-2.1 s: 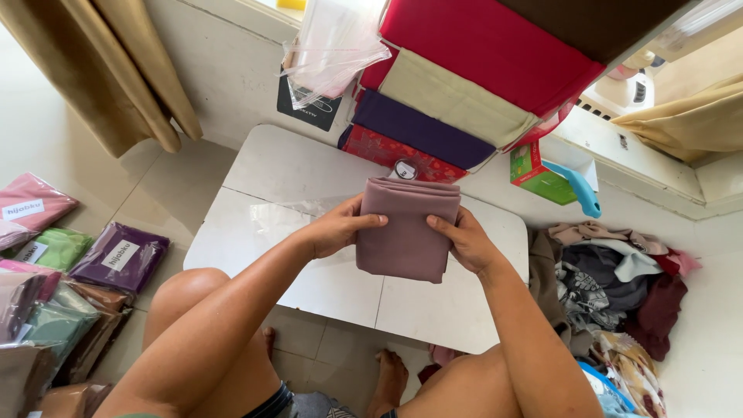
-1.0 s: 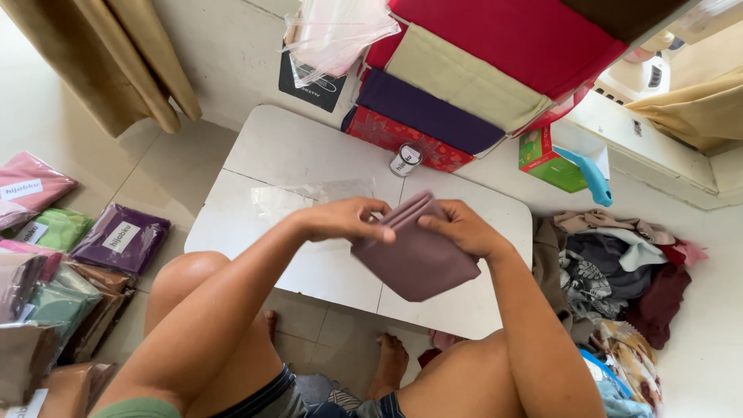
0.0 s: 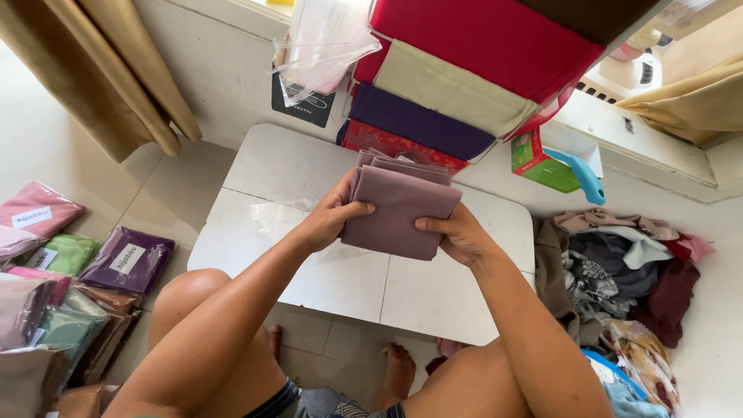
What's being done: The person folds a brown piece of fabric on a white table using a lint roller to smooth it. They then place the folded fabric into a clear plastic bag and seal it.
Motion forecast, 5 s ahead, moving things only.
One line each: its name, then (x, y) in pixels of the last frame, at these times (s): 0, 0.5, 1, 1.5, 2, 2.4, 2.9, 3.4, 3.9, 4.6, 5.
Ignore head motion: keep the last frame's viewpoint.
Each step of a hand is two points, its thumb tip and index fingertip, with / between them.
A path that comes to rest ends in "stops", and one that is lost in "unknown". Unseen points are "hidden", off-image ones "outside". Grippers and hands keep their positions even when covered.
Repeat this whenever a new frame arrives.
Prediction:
mauve-brown folded fabric: (398, 207) (407, 215) (411, 223) (382, 209) (385, 217) (426, 216) (400, 292) (400, 294) (417, 253) (402, 248) (401, 245)
clear plastic bag: (290, 218) (290, 218) (290, 218) (290, 218) (290, 218) (290, 218) (342, 219) (355, 224) (363, 223) (365, 220) (364, 214)
left hand: (371, 208)/(376, 174) (380, 219)/(387, 179) (351, 209)/(390, 171) (381, 230)/(392, 187) (400, 229)/(386, 196) (360, 219)/(356, 200) (360, 253)/(364, 241) (358, 241)/(356, 240) (357, 230)/(360, 229) (366, 228)/(367, 227) (369, 223)/(370, 215)
right hand: (419, 227)/(417, 196) (428, 225)/(428, 195) (442, 219)/(444, 210) (411, 246)/(409, 213) (382, 247)/(385, 208) (425, 225)/(430, 207) (408, 297)/(396, 283) (404, 299)/(394, 284) (417, 256)/(416, 245) (402, 258)/(405, 218) (397, 256)/(393, 225)

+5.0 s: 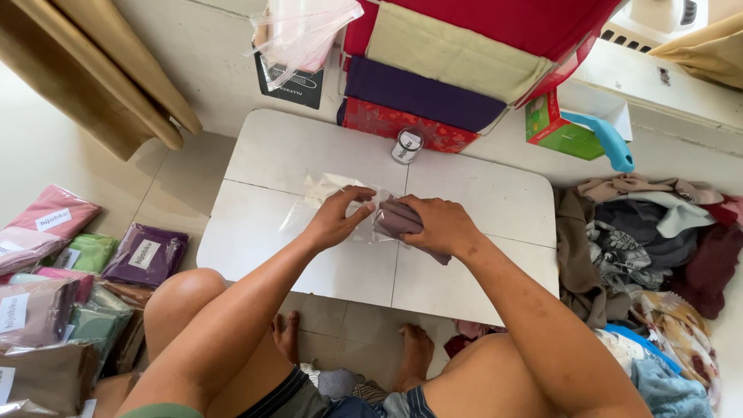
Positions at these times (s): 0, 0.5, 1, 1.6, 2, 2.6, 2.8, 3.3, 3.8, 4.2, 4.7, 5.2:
mauve-brown folded fabric: (409, 226) (414, 220) (404, 214) (401, 218) (395, 213) (382, 195) (391, 193) (381, 206) (379, 204) (375, 198) (374, 199) (418, 211)
clear plastic bag: (339, 207) (343, 193) (315, 186) (311, 165) (216, 154) (169, 182) (214, 176) (245, 179) (247, 163) hidden (212, 207) (341, 279)
left hand: (373, 205)/(375, 196) (391, 216)/(393, 210) (326, 195)/(322, 210) (354, 192)/(390, 198) (341, 178)/(390, 182) (320, 165)/(377, 165) (367, 168)/(367, 172) (342, 177)/(381, 180) (353, 172)/(386, 180) (332, 166)/(383, 167) (321, 162)/(381, 160) (382, 235)/(398, 173)
right hand: (405, 239)/(400, 205) (409, 233)/(411, 189) (396, 228)/(404, 193) (386, 234)/(394, 178) (402, 182)/(413, 162) (385, 242)/(386, 191) (398, 231)/(398, 188) (379, 247)/(370, 200) (373, 240)/(364, 195) (361, 257)/(371, 178) (396, 242)/(369, 199) (439, 234)/(422, 215)

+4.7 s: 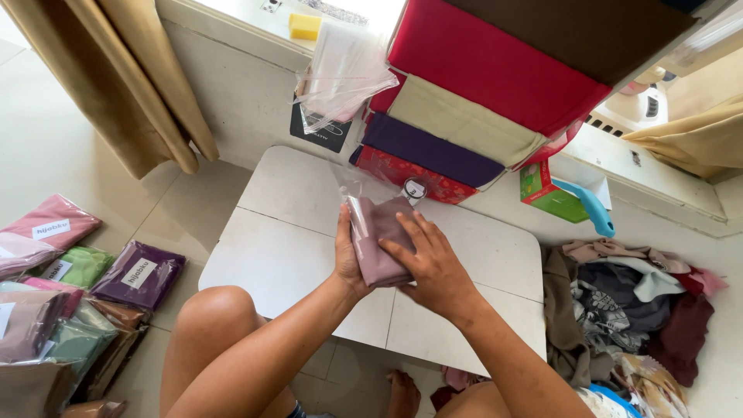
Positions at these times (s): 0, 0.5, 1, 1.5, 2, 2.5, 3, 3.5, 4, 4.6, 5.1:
mauve-brown folded fabric: (383, 240) (423, 254) (423, 227) (423, 234) (419, 238) (410, 247) (409, 252) (406, 254) (411, 259) (407, 267) (369, 282)
clear plastic bag: (375, 212) (413, 261) (403, 254) (411, 249) (412, 253) (406, 256) (404, 259) (402, 260) (410, 259) (408, 259) (382, 270)
left hand: (340, 203)/(391, 206) (390, 273)/(407, 219) (405, 242)/(401, 228) (398, 253)/(396, 221) (397, 241)/(396, 190) (390, 248)/(395, 221) (391, 250)/(392, 239) (389, 237)/(393, 234) (390, 237)/(395, 234) (398, 240)/(399, 237) (402, 242)/(406, 243)
right hand: (400, 283)/(380, 239) (442, 277)/(427, 258) (437, 283)/(436, 223) (441, 256)/(441, 231) (447, 249)/(444, 228) (447, 255)/(447, 240) (449, 257)/(444, 246) (446, 250)/(446, 242) (448, 250)/(450, 242) (447, 258)/(449, 251) (390, 304)/(412, 236)

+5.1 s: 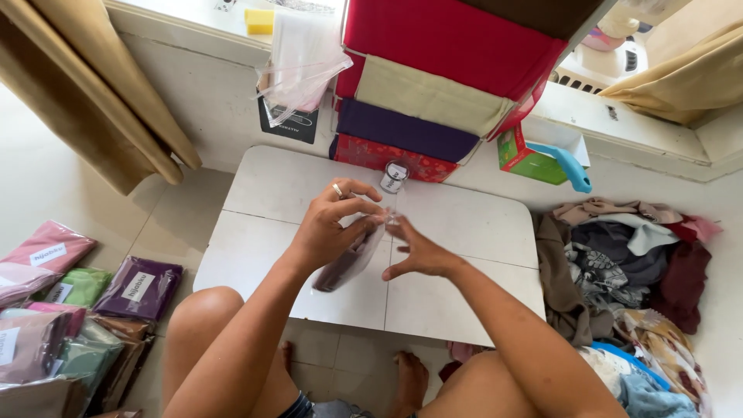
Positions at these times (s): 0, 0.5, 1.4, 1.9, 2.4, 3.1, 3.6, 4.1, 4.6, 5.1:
mauve-brown folded fabric: (348, 260) (386, 243) (390, 202) (386, 230) (361, 246) (321, 237) (327, 243) (322, 244) (322, 249) (323, 251)
clear plastic bag: (360, 246) (385, 220) (391, 169) (397, 207) (376, 214) (340, 228) (348, 239) (341, 242) stops
white hijabku label card: hidden hidden hidden hidden hidden hidden hidden (418, 162) (419, 258) (396, 236)
left hand: (378, 217)/(381, 217) (326, 211)/(292, 129) (377, 246)/(369, 206) (382, 235)/(378, 220) (367, 211)/(359, 218) (364, 255)/(348, 216) (360, 274)/(359, 226) (353, 268)/(352, 217) (331, 272)/(338, 224) (330, 270)/(334, 221)
right hand: (378, 281)/(397, 213) (392, 253)/(390, 224) (403, 245)/(415, 221) (392, 261)/(393, 217) (382, 227)/(379, 218) (412, 178)/(415, 175) (399, 176)/(398, 171) (425, 167)/(425, 161) (424, 258)/(429, 254) (404, 238)/(400, 233)

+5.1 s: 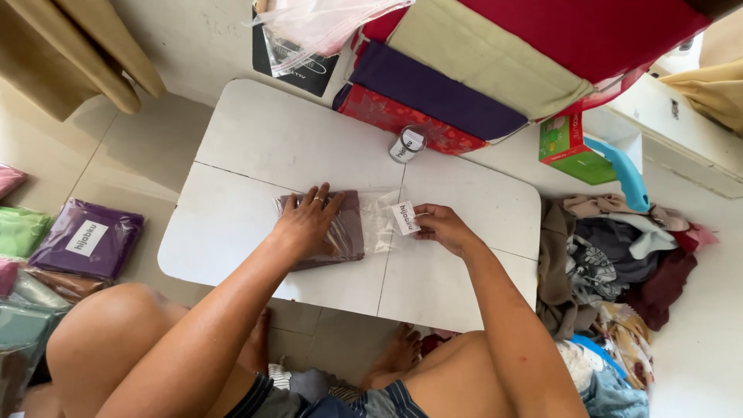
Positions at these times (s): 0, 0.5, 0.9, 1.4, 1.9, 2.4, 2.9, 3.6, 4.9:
white hijabku label card: (405, 217) (385, 214) (374, 217) (371, 223) (360, 222) (354, 228) (349, 235) (340, 232) (338, 231)
right hand: (415, 221)/(410, 213) (390, 219)/(390, 211) (379, 225)/(379, 211) (366, 233)/(366, 218) (366, 228)/(363, 216) (362, 234)/(357, 211) (358, 239)/(355, 214) stops

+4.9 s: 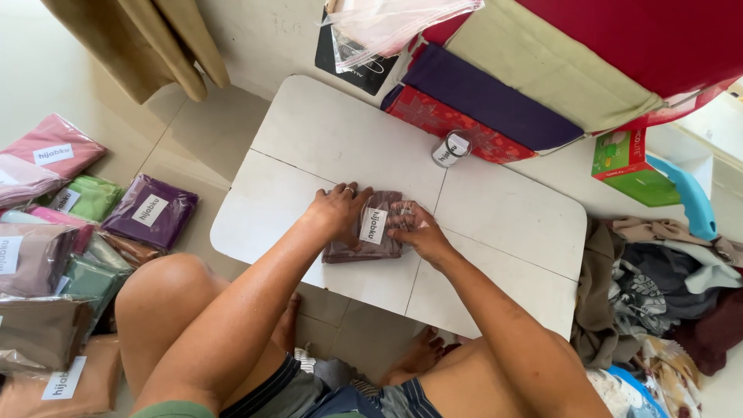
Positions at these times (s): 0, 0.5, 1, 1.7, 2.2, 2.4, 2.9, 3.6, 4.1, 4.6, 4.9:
mauve-brown folded fabric: (363, 228) (362, 227) (363, 228) (365, 226) (367, 236) (375, 252) (397, 241) (428, 232) (421, 236) (417, 231) (423, 230)
clear plastic bag: (376, 226) (375, 226) (376, 226) (383, 222) (379, 221) (383, 231) (405, 216) (434, 221) (425, 224) stops
white hijabku label card: (373, 225) (369, 223) (369, 221) (368, 219) (368, 226) (377, 243) (394, 243) hidden hidden hidden hidden
left hand: (354, 246)/(368, 189) (352, 247)/(367, 190) (353, 250)/(367, 190) (356, 246)/(358, 184) (382, 236)/(343, 196) (384, 207)/(345, 206) (387, 192)/(383, 196) (409, 213)/(411, 213) (396, 213)/(390, 223) (387, 212)/(382, 184) (398, 203)/(403, 196)
right hand: (389, 235)/(391, 208) (386, 237)/(390, 207) (385, 234)/(388, 201) (425, 249)/(419, 219) (450, 207)/(450, 220) (412, 228)/(414, 223) (436, 219)/(432, 212) (468, 236)/(467, 227) (464, 243)/(469, 223) (450, 248)/(455, 225) (445, 250)/(450, 228)

